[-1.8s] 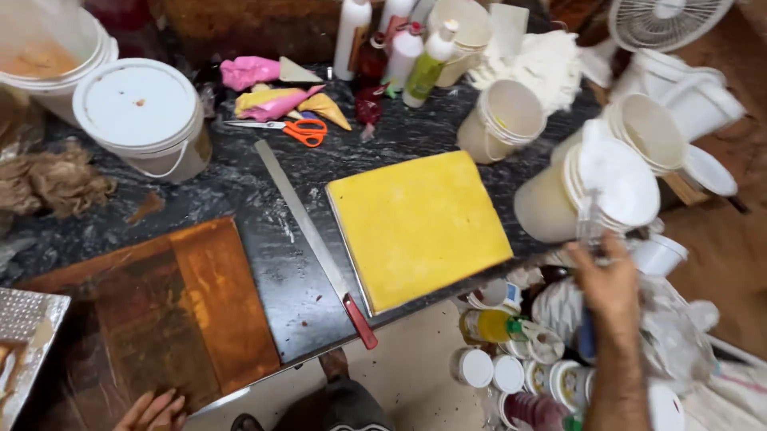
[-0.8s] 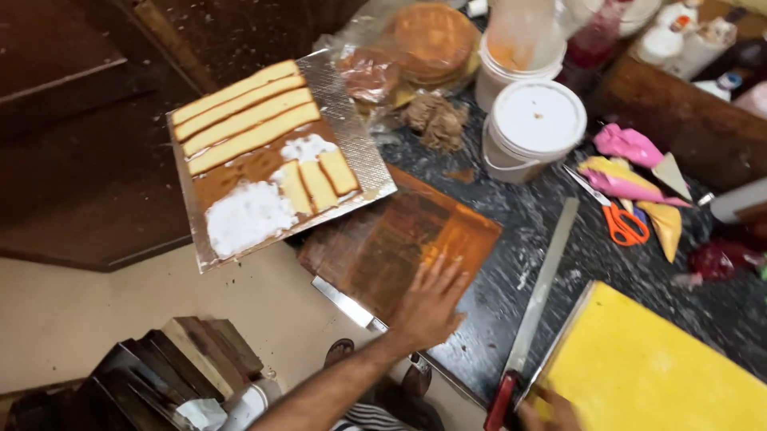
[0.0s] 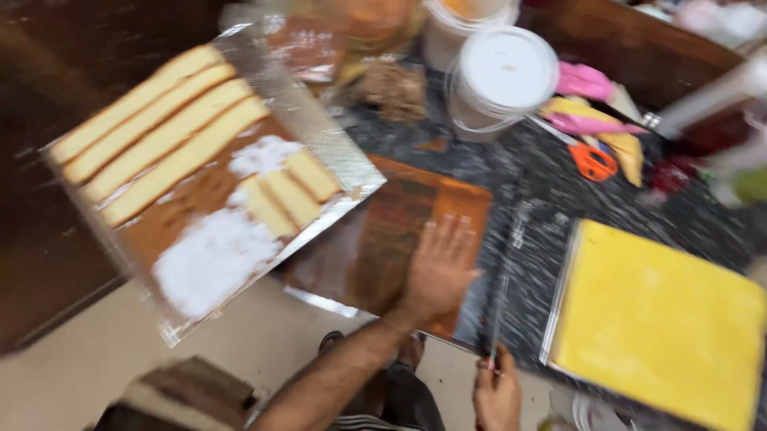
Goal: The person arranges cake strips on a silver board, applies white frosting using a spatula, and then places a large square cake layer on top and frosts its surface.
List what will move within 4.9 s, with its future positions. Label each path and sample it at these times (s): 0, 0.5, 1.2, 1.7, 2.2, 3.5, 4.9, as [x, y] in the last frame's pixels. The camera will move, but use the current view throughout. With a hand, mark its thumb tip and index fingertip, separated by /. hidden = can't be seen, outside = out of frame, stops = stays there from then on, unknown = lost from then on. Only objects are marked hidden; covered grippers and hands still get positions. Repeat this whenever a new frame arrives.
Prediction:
long knife with red handle: [501, 299] [513, 266] [483, 282] [476, 294] [474, 293] [466, 310] [447, 343]
left hand: [480, 276]/[469, 231] [461, 277]/[451, 230] [481, 245]/[488, 220] [476, 243]/[484, 218] [469, 248]/[477, 222] [471, 253]/[483, 230] [483, 246]/[490, 217]
right hand: [483, 362]/[494, 345] [474, 353]/[494, 333] [437, 381]/[445, 387] [437, 397]/[445, 402] [443, 375]/[450, 380] [439, 399]/[448, 403] [429, 364]/[436, 366]

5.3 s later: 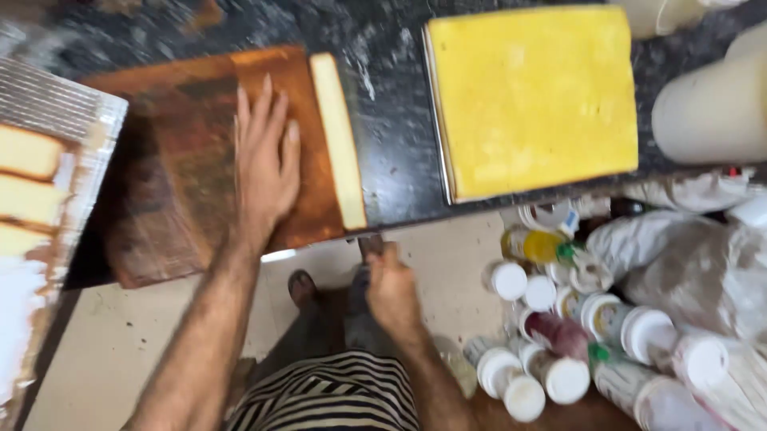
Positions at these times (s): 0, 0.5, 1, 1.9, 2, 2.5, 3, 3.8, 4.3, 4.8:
long knife with red handle: [368, 239] [360, 59] stops
long cake strip: [338, 141] [353, 144] [318, 129] outside outside outside outside outside [4, 302] outside
left hand: [291, 129]/[283, 96] [270, 290]/[262, 265] [274, 289]/[261, 262] outside outside [16, 330]/outside [63, 305]/outside [79, 268]/outside [123, 254]/[36, 244] outside
right hand: [370, 252]/[378, 246] [345, 74]/[352, 45] [345, 47]/[348, 33] outside [24, 121]/[24, 110] [56, 111]/[61, 92] [64, 217]/[18, 199] [50, 238]/[52, 210] [67, 230]/[65, 212] outside

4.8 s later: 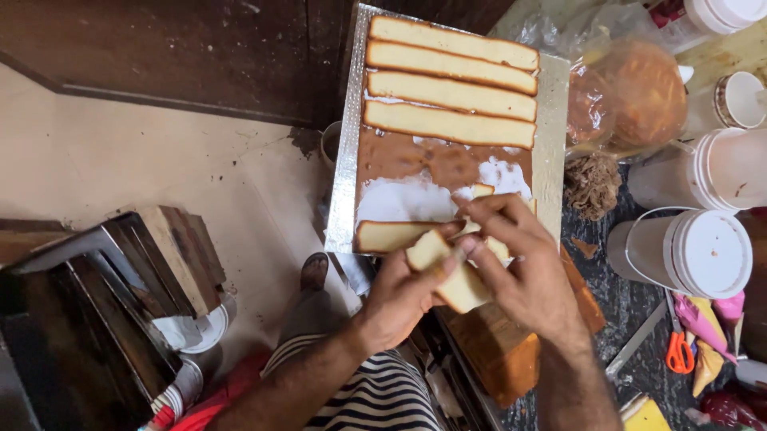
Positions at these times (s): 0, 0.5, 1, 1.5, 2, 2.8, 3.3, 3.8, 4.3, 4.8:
silver board with cake base: [449, 144] [449, 144] [449, 144] [449, 144] [449, 144] [449, 144] [449, 144] [449, 144] [449, 144] [460, 161]
short cake strip: [449, 271] [420, 212] [403, 211] [398, 208] [406, 213] stops
left hand: [448, 262]/[458, 225] [389, 206]/[380, 180] [433, 284]/[434, 219] [426, 282]/[432, 220] [431, 317]/[439, 239] [424, 293]/[440, 256] [437, 325]/[441, 252] [437, 311]/[439, 225] [417, 299]/[442, 238] [449, 338]/[460, 251]
right hand: [462, 253]/[455, 218] [460, 218]/[455, 202] [449, 221]/[454, 208] [446, 228]/[450, 216] [479, 274]/[480, 263] [451, 269]/[457, 258] [482, 250]/[488, 243] [454, 235]/[460, 235] [419, 289]/[450, 246] [530, 397]/[549, 382]

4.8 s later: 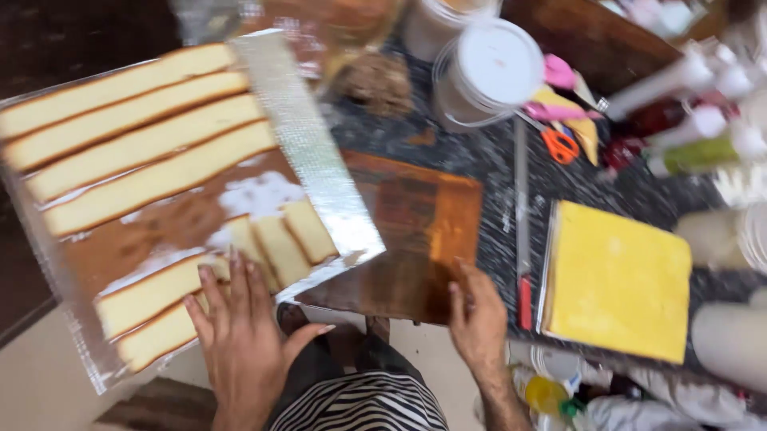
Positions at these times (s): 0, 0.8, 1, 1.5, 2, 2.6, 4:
long knife with red handle: [523, 221] [496, 269] [502, 283] [485, 262] [480, 263] [479, 255] [522, 237]
silver board with cake base: [180, 204] [209, 228] stops
left hand: [333, 330]/[265, 266] [484, 243]/[476, 207] [482, 221]/[471, 188] [478, 220]/[483, 195] [477, 221]/[483, 196] [482, 218]/[484, 193] [482, 207]/[477, 190]
right hand: [446, 290]/[450, 265] [476, 340]/[482, 339] [486, 355]/[483, 359] [470, 348]/[473, 355] [473, 340]/[476, 348] [477, 337]/[479, 343] [544, 342]/[557, 337]

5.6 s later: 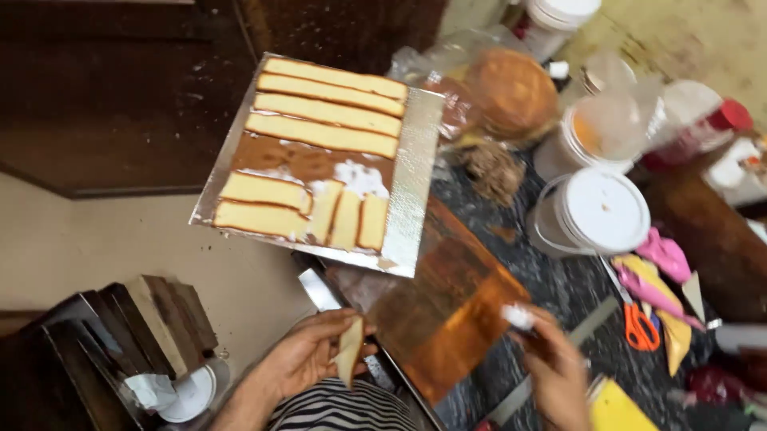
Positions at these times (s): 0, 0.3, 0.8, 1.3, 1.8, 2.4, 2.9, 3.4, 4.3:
tapered cake strip: [349, 347] [299, 299] [286, 283] [282, 272] [330, 211] [357, 190] [353, 190] [351, 194] [351, 198]
left hand: [345, 321]/[359, 312] [300, 292]/[302, 265] [288, 281]/[291, 258] [282, 275]/[291, 255] [335, 217]/[346, 204] [360, 189]/[364, 181] [355, 189]/[360, 179] [366, 193]/[369, 185] [357, 191]/[361, 187]
right hand: [533, 363]/[529, 324] [422, 221]/[384, 186] [427, 196]/[385, 183] [412, 202]/[379, 184] [433, 219]/[415, 187] [403, 240]/[377, 207] [402, 243]/[375, 205] [398, 238]/[397, 222] [356, 236]/[375, 224]

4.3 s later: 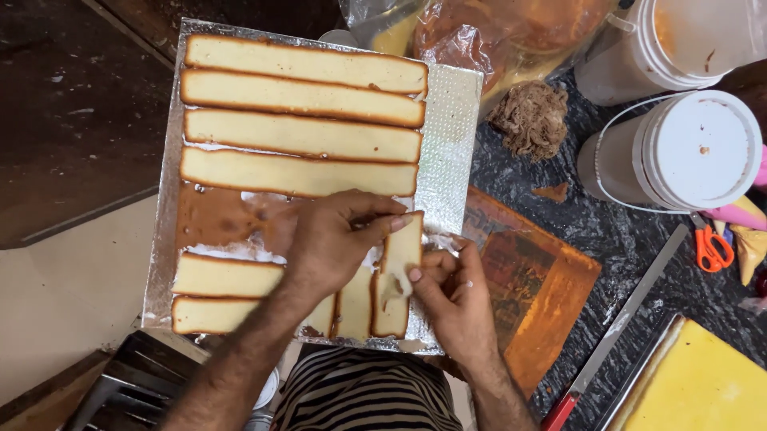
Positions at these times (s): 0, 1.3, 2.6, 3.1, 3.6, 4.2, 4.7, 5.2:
silver board with cake base: [314, 194] [314, 194] [314, 194] [314, 194] [314, 194] [316, 190] [353, 167] [347, 160]
tapered cake strip: [401, 251] [364, 225] stops
small cake sliver: hidden [408, 256] [295, 248] [290, 262] [285, 276] stops
left hand: [400, 222]/[401, 210] [373, 242]/[363, 216] [372, 278]/[368, 232] [397, 284]/[373, 234] [236, 265]/[168, 237] [245, 319]/[193, 293] [339, 331]/[338, 307] [324, 317]/[316, 281]
right hand: [413, 273]/[428, 241] [458, 269]/[470, 237] [428, 269]/[429, 235] [443, 294]/[415, 237] [431, 287]/[411, 243] [411, 232]/[415, 213] [443, 307]/[442, 253] [423, 350]/[429, 267]

